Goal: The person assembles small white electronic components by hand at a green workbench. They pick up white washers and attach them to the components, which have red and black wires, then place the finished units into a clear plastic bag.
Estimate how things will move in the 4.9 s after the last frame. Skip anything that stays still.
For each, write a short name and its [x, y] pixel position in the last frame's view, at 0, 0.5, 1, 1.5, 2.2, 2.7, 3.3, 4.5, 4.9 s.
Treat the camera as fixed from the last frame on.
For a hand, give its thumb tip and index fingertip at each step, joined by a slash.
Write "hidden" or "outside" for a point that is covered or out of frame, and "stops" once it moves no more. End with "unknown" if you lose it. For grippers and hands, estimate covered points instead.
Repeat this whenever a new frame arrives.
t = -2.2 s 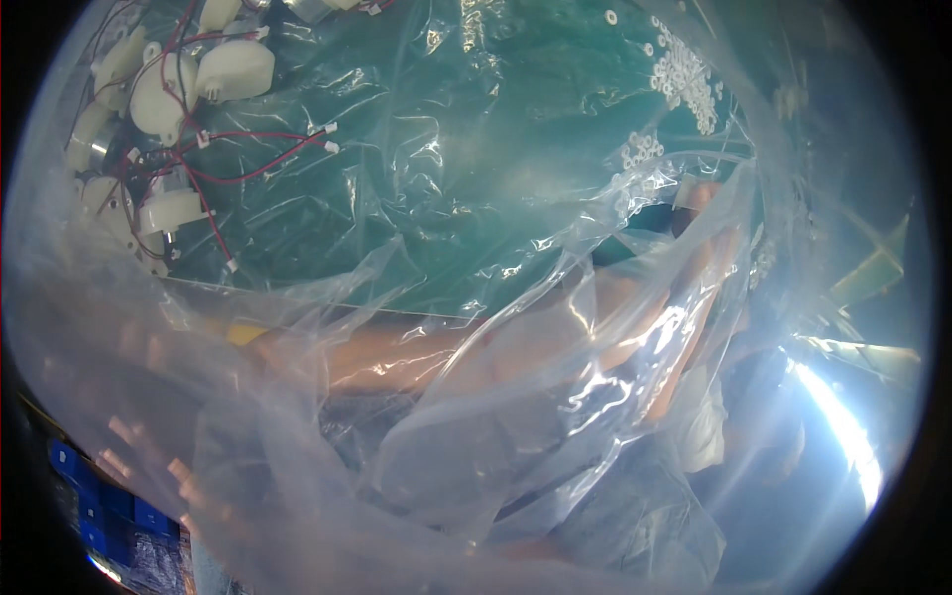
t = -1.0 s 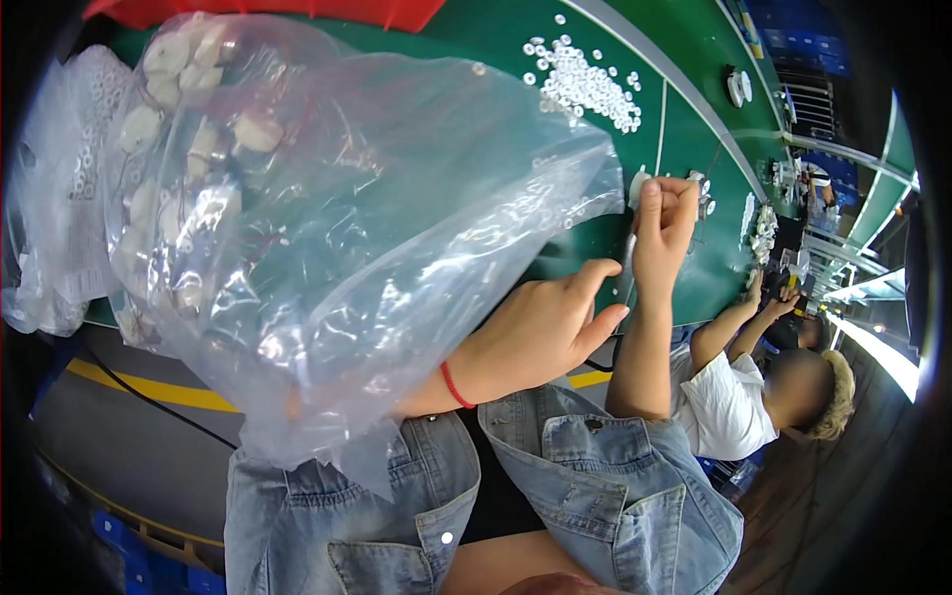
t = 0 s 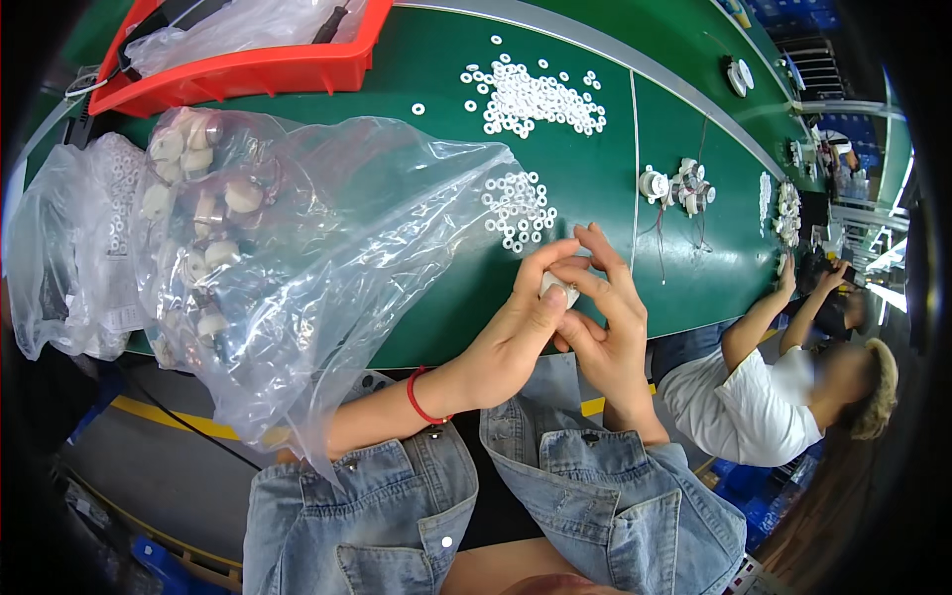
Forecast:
white geared motor with wires: [559, 290] [630, 262] [602, 265] [569, 262] [591, 227] [598, 215] [599, 212] [609, 214] [613, 217]
left hand: [553, 289]/[569, 244] [583, 338]/[584, 325] [578, 330]/[578, 320] [581, 315]/[578, 307] [581, 316]/[580, 301] [576, 319]/[576, 301] [576, 318]/[576, 302] [569, 314]/[567, 308] [568, 313]/[564, 310]
right hand: [544, 315]/[561, 267] [634, 282]/[623, 237] [638, 238]/[602, 234] [569, 273]/[586, 247] [592, 229]/[593, 206] [601, 215]/[598, 204] [604, 214]/[600, 200] [639, 209]/[612, 212] unknown

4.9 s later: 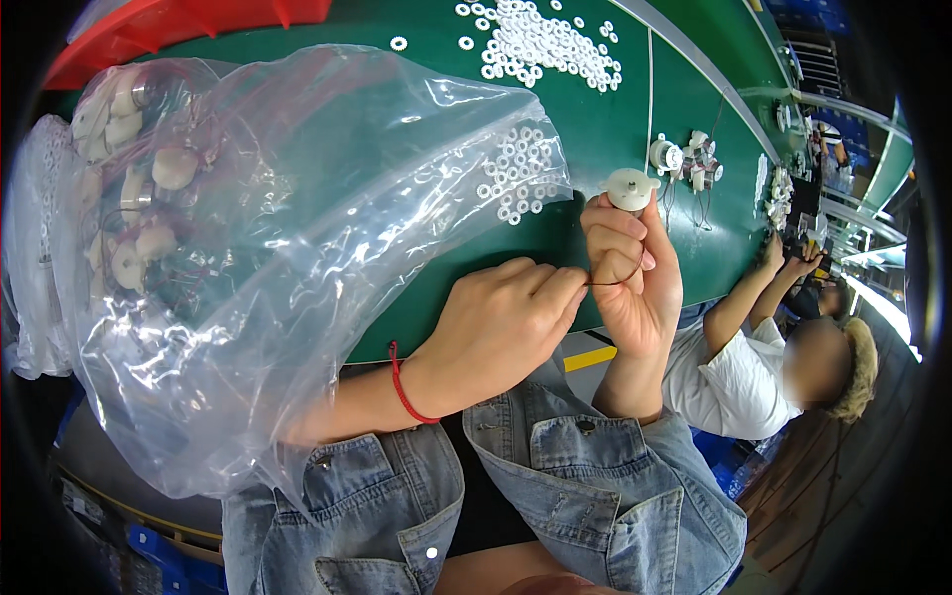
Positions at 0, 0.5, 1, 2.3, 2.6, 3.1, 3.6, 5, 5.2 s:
clear plastic bag of motors: [275, 238] [275, 238] [275, 238] [275, 238] [275, 238] [275, 238] [275, 238] [224, 181] [196, 181]
white geared motor with wires: [629, 189] [633, 197] [622, 195] [609, 179] [618, 175] [627, 173] [616, 178] [658, 140] [658, 140]
left hand: [572, 292]/[568, 288] [570, 293]/[570, 286] [568, 294]/[573, 284] [586, 297]/[582, 288] [578, 295]/[573, 287] [594, 295]/[584, 290] [580, 291]/[567, 290] [330, 281]/[324, 243] [208, 264]/[196, 221]

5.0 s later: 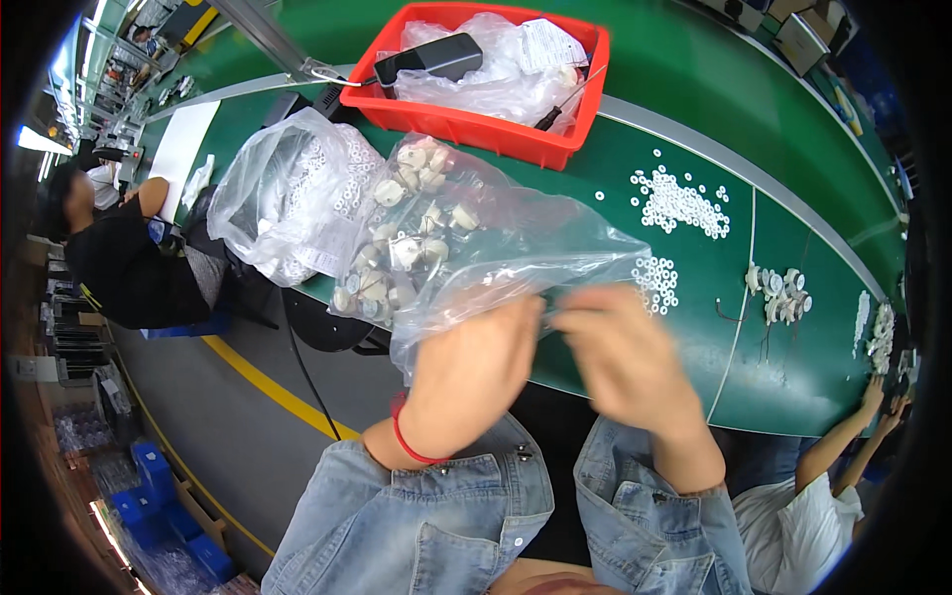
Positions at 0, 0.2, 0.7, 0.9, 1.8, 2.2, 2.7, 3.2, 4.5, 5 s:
clear plastic bag of motors: [461, 245] [438, 238] [437, 242] [455, 257] stops
white geared motor with wires: hidden hidden [510, 234] [610, 258] [675, 331] [677, 335] [676, 341] [677, 348] [692, 335] [696, 312]
left hand: [522, 321]/[525, 299] [448, 282]/[447, 256] [465, 247]/[468, 212] [549, 282]/[547, 222] [657, 370]/[657, 333] [653, 358]/[657, 332] [652, 352]/[657, 331] [655, 359]/[660, 322] [681, 412]/[703, 386] [683, 392]/[702, 364]
right hand: [594, 330]/[582, 301] [499, 269]/[465, 234] [517, 242]/[505, 217] [633, 244]/[597, 221] [694, 343]/[685, 311] [672, 361]/[692, 338] [676, 353]/[682, 329] [695, 333]/[677, 330] [684, 347]/[700, 325] [701, 323]/[703, 303]

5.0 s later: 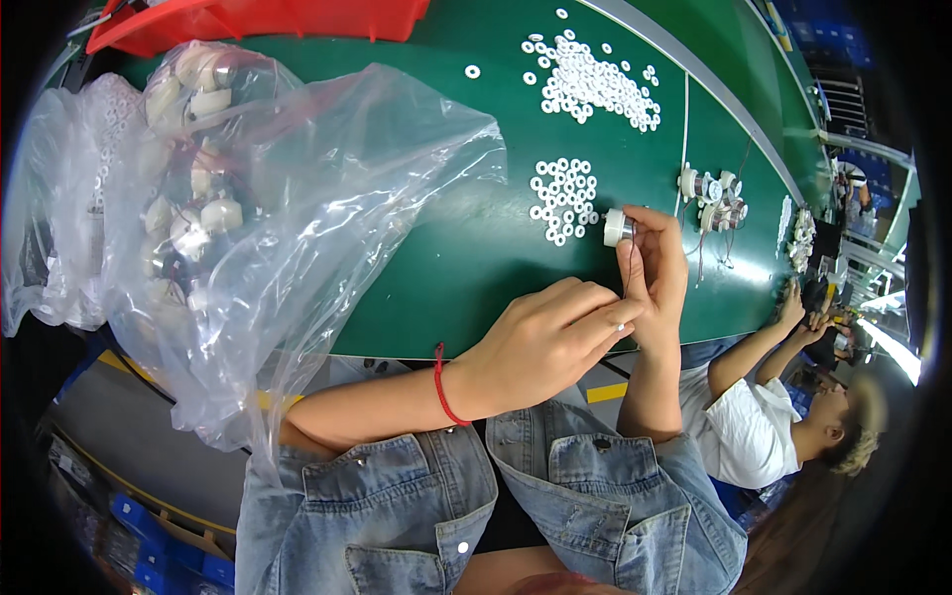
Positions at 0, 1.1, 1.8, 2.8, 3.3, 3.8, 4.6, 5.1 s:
clear plastic bag of motors: [275, 216] [275, 216] [275, 216] [275, 216] [275, 216] [275, 216] [275, 216] [215, 177]
white geared motor with wires: [619, 228] [621, 226] [616, 222] [619, 222] [629, 223] [617, 218] [699, 184] hidden
left hand: [611, 333]/[636, 305] [617, 341]/[633, 314] [625, 339]/[638, 313] [621, 329]/[629, 313] [617, 337]/[618, 326] [616, 342]/[618, 330] [579, 354]/[606, 329] [176, 296]/[170, 252]
right hand: [623, 238]/[625, 213] [631, 238]/[631, 208] [627, 231]/[621, 217] [631, 226]/[627, 211] [628, 230]/[643, 209] [621, 228]/[631, 222] [695, 211]/[710, 167] [258, 227]/[230, 205]

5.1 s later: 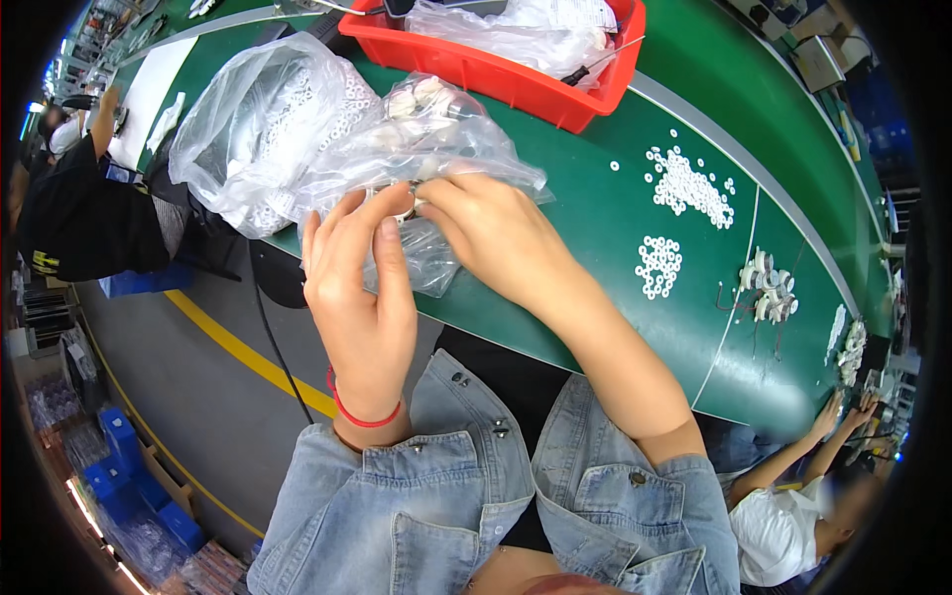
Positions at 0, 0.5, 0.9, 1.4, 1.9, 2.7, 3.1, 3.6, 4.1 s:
clear plastic bag of motors: [416, 178] [429, 170] [439, 178] [508, 221] stops
white geared motor with wires: hidden [466, 226] [636, 265] [726, 325] [690, 364] [680, 356] [672, 353] [677, 354] [684, 361]
white geared motor with wires: hidden hidden hidden hidden [628, 376] [626, 356] [620, 356] [621, 351] [618, 360]
left hand: [399, 227]/[405, 200] [436, 182]/[419, 169] [430, 173]/[406, 139] [445, 392]/[465, 366] [663, 391]/[678, 340] [667, 377]/[672, 341] [666, 379]/[643, 359] [666, 384]/[679, 324] [664, 396]/[679, 330]
right hand: [446, 223]/[431, 199] [469, 249]/[462, 214] [614, 286]/[649, 234] [733, 337]/[735, 304] [689, 382]/[705, 347] [707, 358]/[689, 354] [698, 342]/[682, 366] [680, 371]/[689, 347] [671, 383]/[703, 363]

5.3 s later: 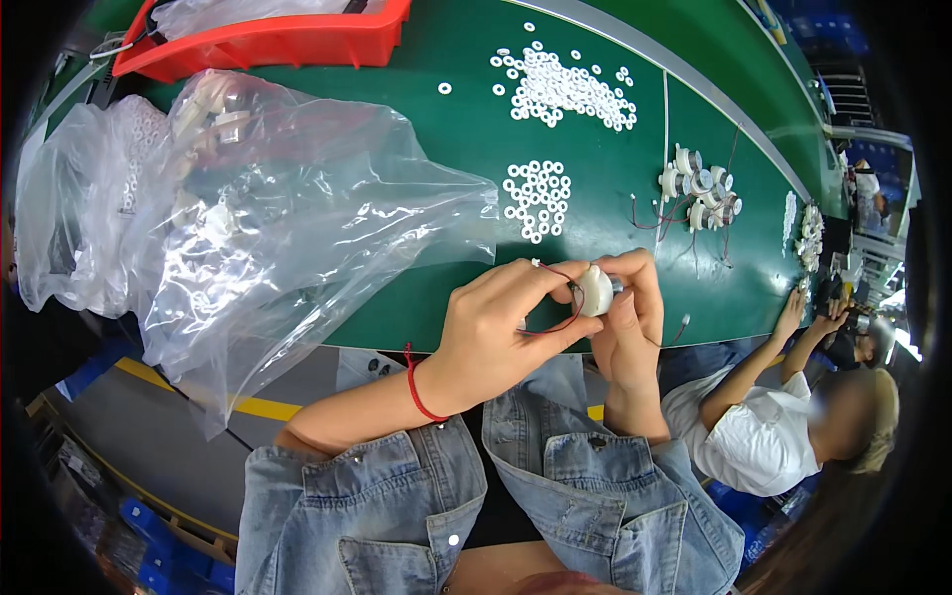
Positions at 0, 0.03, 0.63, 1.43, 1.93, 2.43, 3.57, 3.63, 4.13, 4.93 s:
white geared motor with wires: [595, 290] [595, 290] [584, 302] [579, 303] [584, 302] [591, 309] [614, 201] [611, 197] [593, 190] [617, 189]
left hand: [588, 327]/[582, 265] [590, 327]/[583, 262] [573, 330]/[582, 270] [574, 326]/[568, 279] [575, 338]/[581, 263] [585, 352]/[583, 270] [584, 323]/[586, 310] [585, 322]/[586, 310] [585, 322]/[586, 311] [573, 313]/[570, 307]
right hand: [624, 293]/[599, 264] [627, 287]/[597, 264] [613, 258]/[574, 323] [595, 254]/[578, 335] [617, 294]/[584, 294] [598, 334]/[605, 289] [620, 202]/[619, 186] [616, 198]/[615, 182] [594, 188]/[594, 173] [624, 187]/[619, 178]

